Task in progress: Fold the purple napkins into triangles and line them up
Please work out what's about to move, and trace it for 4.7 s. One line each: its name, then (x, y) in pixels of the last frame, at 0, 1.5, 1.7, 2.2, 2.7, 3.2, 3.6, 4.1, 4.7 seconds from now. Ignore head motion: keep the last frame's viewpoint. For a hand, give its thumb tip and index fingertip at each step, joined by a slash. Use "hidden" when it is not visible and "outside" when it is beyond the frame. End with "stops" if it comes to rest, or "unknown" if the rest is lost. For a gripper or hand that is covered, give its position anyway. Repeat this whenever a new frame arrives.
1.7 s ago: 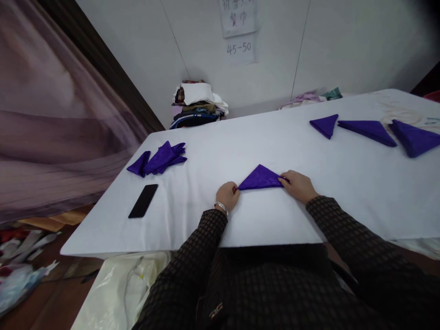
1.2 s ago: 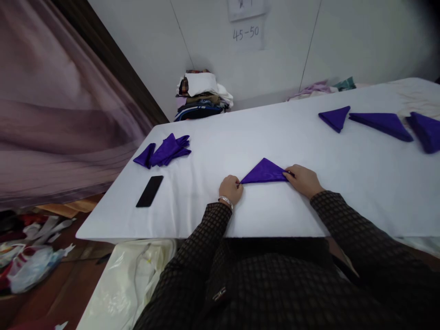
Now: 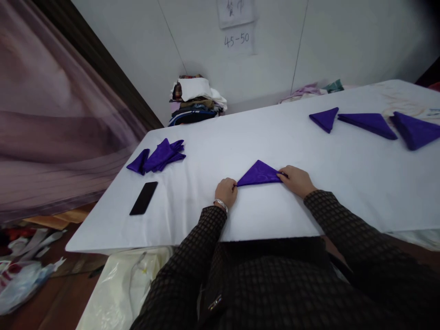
left hand: (233, 188)/(237, 186) (276, 183)/(273, 169) (276, 182)/(273, 170) (276, 182)/(273, 169) (273, 184)/(275, 169) (266, 186)/(266, 171) (238, 189)/(237, 178) (236, 185)/(238, 184) (236, 186)/(235, 190)
right hand: (278, 175)/(278, 174) (291, 178)/(285, 177) (290, 181)/(285, 180) (290, 180)/(289, 181) (261, 181)/(261, 163) (261, 182)/(262, 167) (260, 185)/(261, 170) (259, 185)/(261, 170) (260, 186)/(258, 173)

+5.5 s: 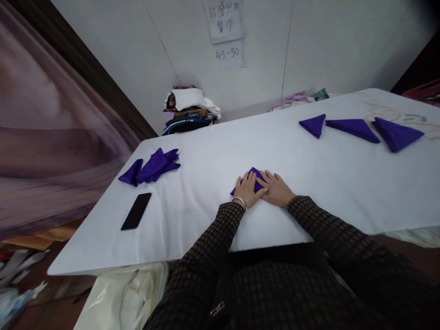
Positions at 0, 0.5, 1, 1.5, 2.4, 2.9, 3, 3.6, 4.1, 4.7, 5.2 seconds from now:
left hand: (265, 188)/(256, 174) (269, 192)/(262, 178) (266, 192)/(262, 175) (267, 195)/(261, 176) (249, 194)/(241, 179) (270, 181)/(261, 168) (272, 180)/(264, 168) (255, 182)/(246, 172) (244, 193)/(235, 178) (236, 193)/(237, 188) (234, 191)/(235, 191)
right hand: (258, 193)/(255, 178) (272, 196)/(270, 176) (244, 186)/(247, 170) (250, 184)/(251, 171) (254, 187)/(255, 172) (259, 188)/(253, 172) (260, 188)/(253, 172) (254, 188)/(254, 172) stops

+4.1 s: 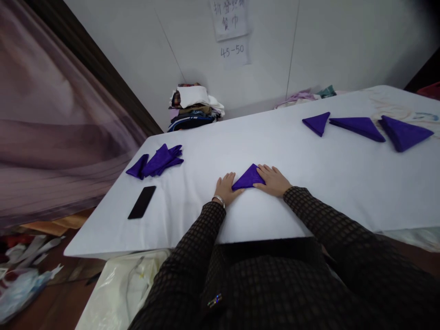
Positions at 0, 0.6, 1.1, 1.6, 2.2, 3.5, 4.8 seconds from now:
left hand: (243, 189)/(235, 174) (236, 189)/(237, 184) (234, 186)/(235, 186) (231, 189)/(233, 188) (231, 188)/(233, 187) (255, 180)/(256, 172) (262, 179)/(255, 168)

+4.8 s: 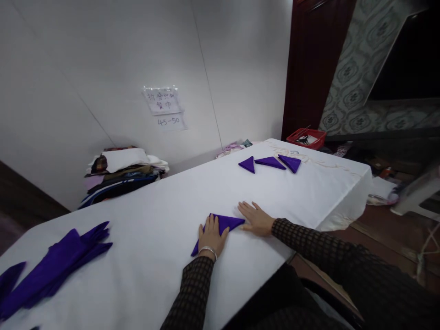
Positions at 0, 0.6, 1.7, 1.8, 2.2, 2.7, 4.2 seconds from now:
left hand: (226, 227)/(216, 217) (226, 232)/(221, 216) (228, 232)/(223, 217) (228, 231)/(223, 216) (222, 239)/(211, 221) (208, 254)/(195, 241) (194, 260)/(199, 253)
right hand: (238, 229)/(236, 208) (211, 235)/(210, 217) (204, 238)/(204, 221) (204, 236)/(203, 221) (206, 237)/(205, 220) (207, 242)/(205, 223) unknown

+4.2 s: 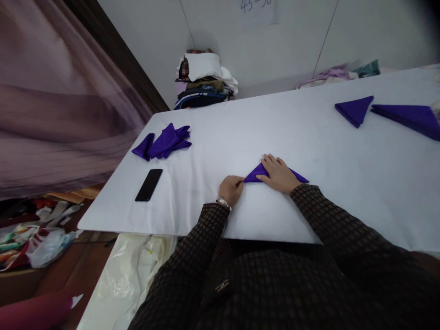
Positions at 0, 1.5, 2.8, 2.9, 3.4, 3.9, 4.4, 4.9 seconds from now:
left hand: (240, 182)/(245, 180) (240, 180)/(243, 176) (279, 173)/(276, 156) (276, 171)/(273, 155) (281, 173)/(270, 159) (285, 180)/(270, 159) stops

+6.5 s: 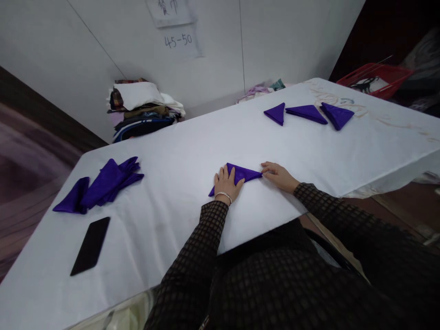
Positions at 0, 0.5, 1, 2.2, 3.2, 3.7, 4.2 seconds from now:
right hand: (264, 174)/(261, 175) (256, 172)/(260, 178) (258, 174)/(261, 178) (238, 187)/(236, 171) (239, 188)/(235, 171) (218, 188)/(217, 169) (238, 187)/(235, 170)

